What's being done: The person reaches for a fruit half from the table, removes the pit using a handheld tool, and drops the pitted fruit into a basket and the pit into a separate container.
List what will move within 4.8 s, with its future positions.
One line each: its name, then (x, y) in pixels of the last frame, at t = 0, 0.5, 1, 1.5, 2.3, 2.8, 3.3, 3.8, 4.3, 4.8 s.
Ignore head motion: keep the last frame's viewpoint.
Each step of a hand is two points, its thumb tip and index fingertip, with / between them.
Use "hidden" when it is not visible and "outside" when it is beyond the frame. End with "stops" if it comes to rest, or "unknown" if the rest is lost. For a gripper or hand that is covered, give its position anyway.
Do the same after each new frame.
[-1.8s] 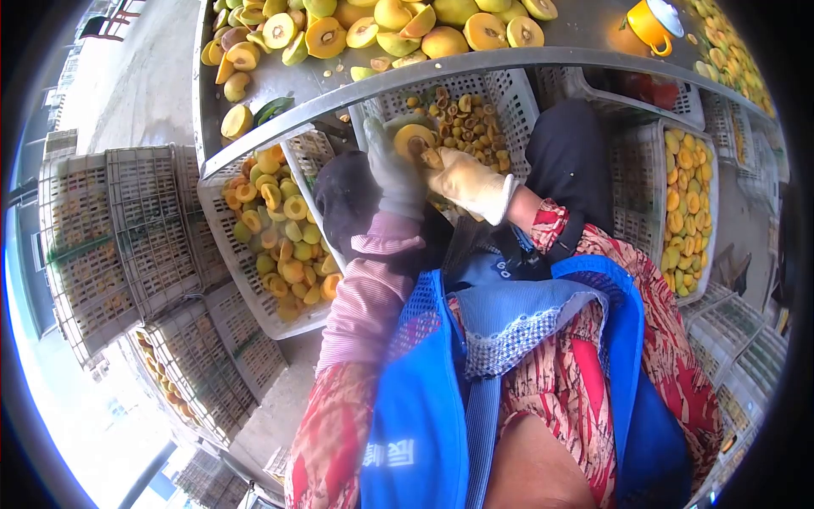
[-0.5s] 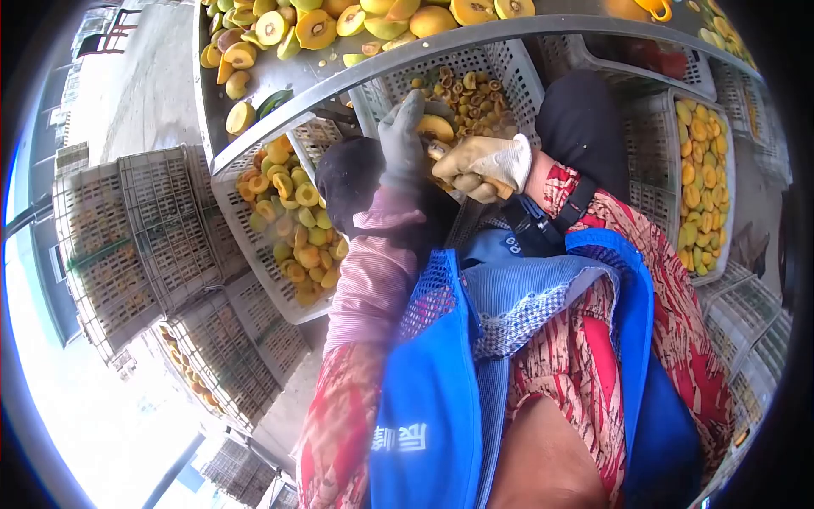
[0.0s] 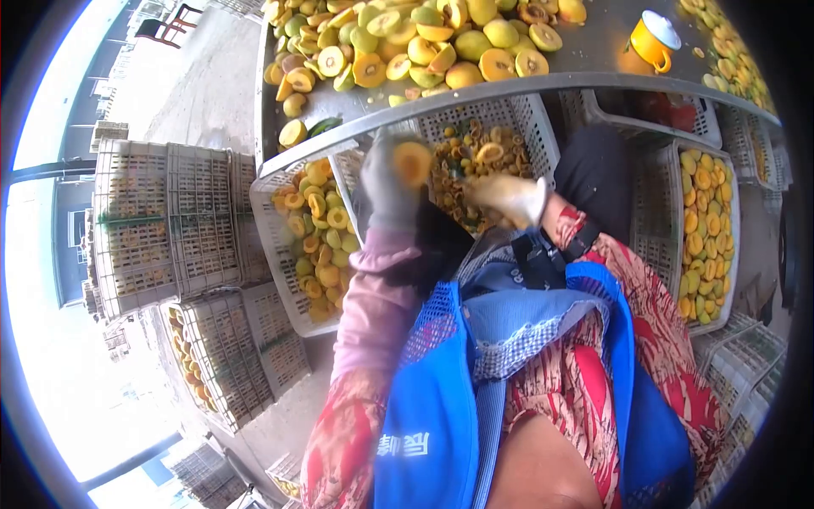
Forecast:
metal pitting tool: (468, 188) (456, 191) (449, 146) (436, 159) (439, 161) (436, 157) (437, 154) (445, 171) (461, 182) (465, 200)
yellow peach half: (369, 70) (369, 70) (393, 106) (423, 152) (425, 150) (425, 151) (426, 152) (438, 156) (458, 164) (456, 169)
left hand: (397, 143)/(402, 135) (370, 72)/(343, 63) (386, 74)/(372, 60) (411, 145)/(421, 135) (399, 137)/(415, 127) (400, 140)/(415, 132) (402, 143)/(420, 134) (420, 138)/(431, 134) (460, 158)/(459, 146) (468, 161)/(468, 156)
right hand: (469, 201)/(477, 213) (453, 208)/(459, 195) (447, 164)/(444, 166) (441, 179)/(457, 175) (435, 176)/(445, 169) (436, 176)/(448, 169) (439, 177)/(448, 169) (443, 187)/(448, 187) (461, 200)/(476, 200) (468, 208)/(485, 213)

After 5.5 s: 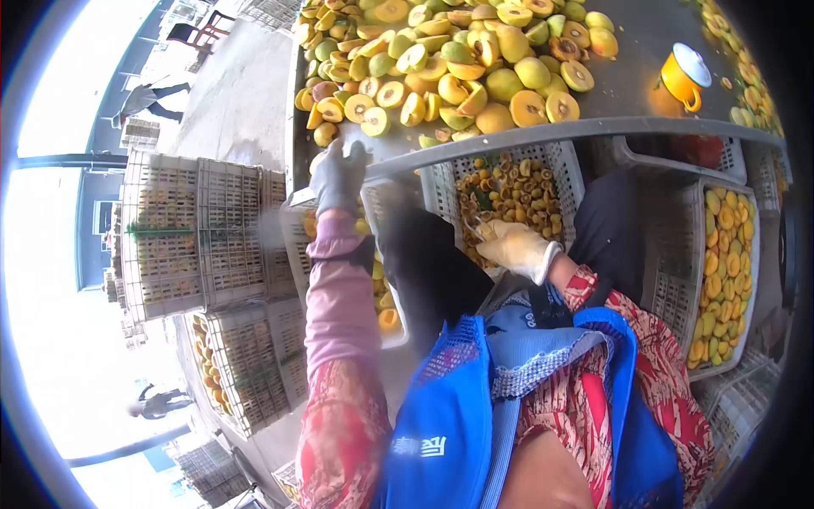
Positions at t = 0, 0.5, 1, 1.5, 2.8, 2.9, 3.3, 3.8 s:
metal pitting tool: (476, 224) (483, 170) (473, 208) (462, 212) (481, 227) (479, 229) stops
yellow-green peach half: (375, 121) (386, 125) (448, 207) (454, 208) (473, 218) (473, 215) (474, 213) (476, 220)
left hand: (364, 147)/(345, 147) (406, 135)/(393, 117) (417, 190)/(443, 182) (414, 191)/(453, 186) (464, 187)/(474, 198) (464, 187)/(476, 197) (460, 187)/(470, 186) (462, 191)/(475, 196)
right hand: (483, 250)/(487, 239) (472, 192)/(473, 195) (467, 229)/(475, 227) (463, 235)/(477, 226) (472, 244)/(489, 243) (471, 245)/(484, 257) (476, 247)/(479, 255) (476, 244)/(488, 239)

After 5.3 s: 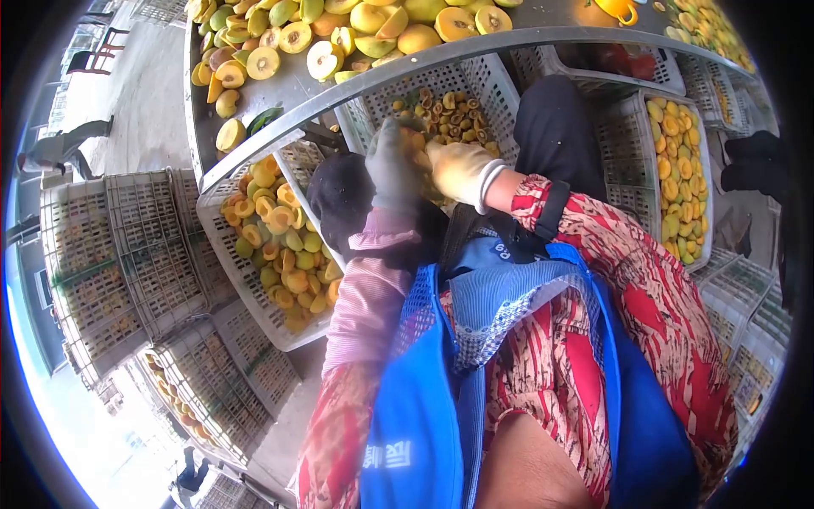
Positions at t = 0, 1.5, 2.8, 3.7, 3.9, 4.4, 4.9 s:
metal pitting tool: (424, 150) (417, 132) (410, 146) (409, 146) (412, 154) (415, 157) (412, 164)
yellow peach half: (324, 60) (319, 45) (388, 135) (399, 145) stops
left hand: (389, 120)/(408, 121) (339, 47)/(322, 38) (362, 128)/(368, 120) (380, 132)/(391, 126) (368, 132)/(384, 126) (375, 126)/(384, 122) (369, 130)/(386, 122)
right hand: (435, 164)/(439, 160) (417, 144)/(410, 139) (411, 163)/(419, 153) (424, 166)/(426, 155) (418, 169)/(423, 159) (413, 177)/(418, 168) (416, 180)/(419, 184)

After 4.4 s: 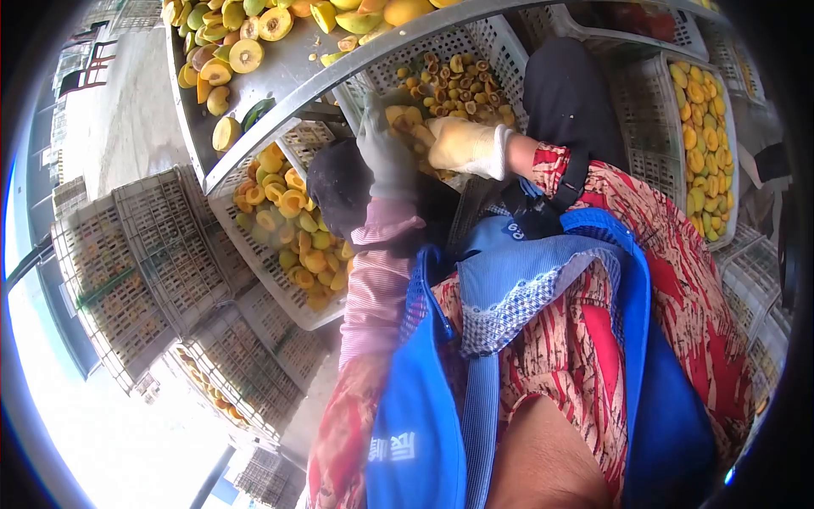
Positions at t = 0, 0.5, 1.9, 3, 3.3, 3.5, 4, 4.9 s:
metal pitting tool: (421, 134) (418, 142) (430, 158) (426, 157) (423, 158) (424, 130) (444, 86) (400, 122)
yellow peach half: (403, 122) (401, 128) (429, 131) hidden hidden hidden hidden hidden
yellow-green peach half: (323, 15) (323, 15) (323, 15) (323, 15) (323, 15) (314, 18) (413, 94) (389, 114)
left hand: (373, 105)/(384, 99) (366, 112)/(384, 100) (406, 103)/(437, 110) (223, 157)/(213, 159) (330, 7)/(301, 21) (320, 14)/(311, 16) (399, 115)/(382, 71) (353, 104)/(377, 84)
right hand: (419, 156)/(425, 144) (423, 158)/(428, 161) (435, 174)/(460, 177) (451, 176)/(451, 160) (437, 174)/(442, 154) (435, 153)/(441, 138) (434, 82)/(415, 80) (408, 145)/(423, 129)

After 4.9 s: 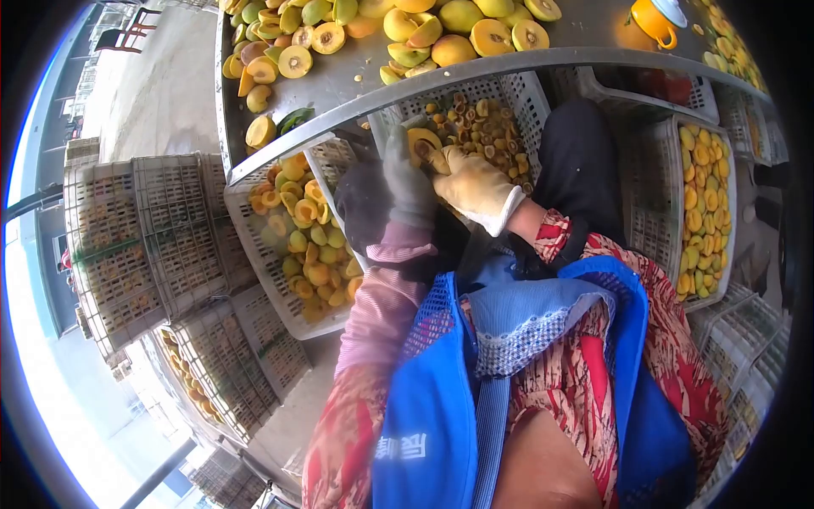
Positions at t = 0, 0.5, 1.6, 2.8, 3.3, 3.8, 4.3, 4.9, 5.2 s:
metal pitting tool: (431, 155) (429, 164) (459, 193) hidden (444, 157) (433, 163) (435, 164) (445, 129) (447, 158)
yellow-green peach half: (422, 146) (416, 151) (336, 172) hidden hidden hidden hidden hidden hidden
yellow peach half: hidden hidden hidden (411, 150) (425, 148) (418, 155) (420, 157) (433, 154) (432, 149)
left hand: (394, 130)/(417, 117) (384, 127)/(405, 119) (336, 149)/(326, 140) (400, 144)/(415, 125) (408, 138)/(408, 126) (381, 143)/(393, 130) (386, 142)/(399, 129) (420, 142)/(430, 137) (444, 151)/(439, 134)
right hand: (435, 177)/(449, 165) (435, 182)/(440, 174) (472, 206)/(473, 201) (432, 165)/(421, 152) (443, 178)/(455, 165) (438, 178)/(447, 172) (444, 177)/(451, 172) (447, 150)/(457, 141) (452, 178)/(462, 169)

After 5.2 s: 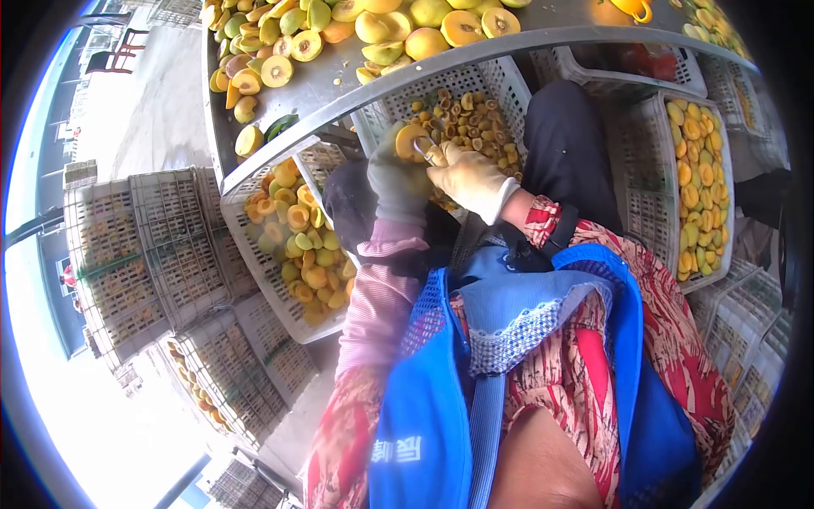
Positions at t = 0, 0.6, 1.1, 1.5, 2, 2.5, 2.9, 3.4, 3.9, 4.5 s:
metal pitting tool: (427, 150) (421, 160) (420, 158) (426, 164) (426, 167) (425, 166) (429, 168) (437, 174) (444, 198) (458, 188)
yellow peach half: (411, 143) (406, 152) (407, 150) (412, 157) (414, 158) (410, 156) (415, 155) (425, 160) (432, 174) (272, 182)
left hand: (423, 143)/(417, 128) (378, 133)/(395, 120) (372, 134)/(388, 121) (388, 136)/(399, 126) (382, 134)/(395, 128) (377, 135)/(393, 126) (386, 128)/(402, 125) (402, 128)/(424, 134) (424, 143)/(440, 152) (299, 170)/(290, 170)
right hand: (433, 170)/(444, 161) (426, 171)/(434, 169) (425, 166)/(436, 164) (426, 172)/(435, 174) (428, 180)/(433, 175) (421, 180)/(436, 175) (433, 180)/(440, 173) (445, 201)/(454, 201) (449, 226)/(456, 219) (458, 206)/(462, 204)

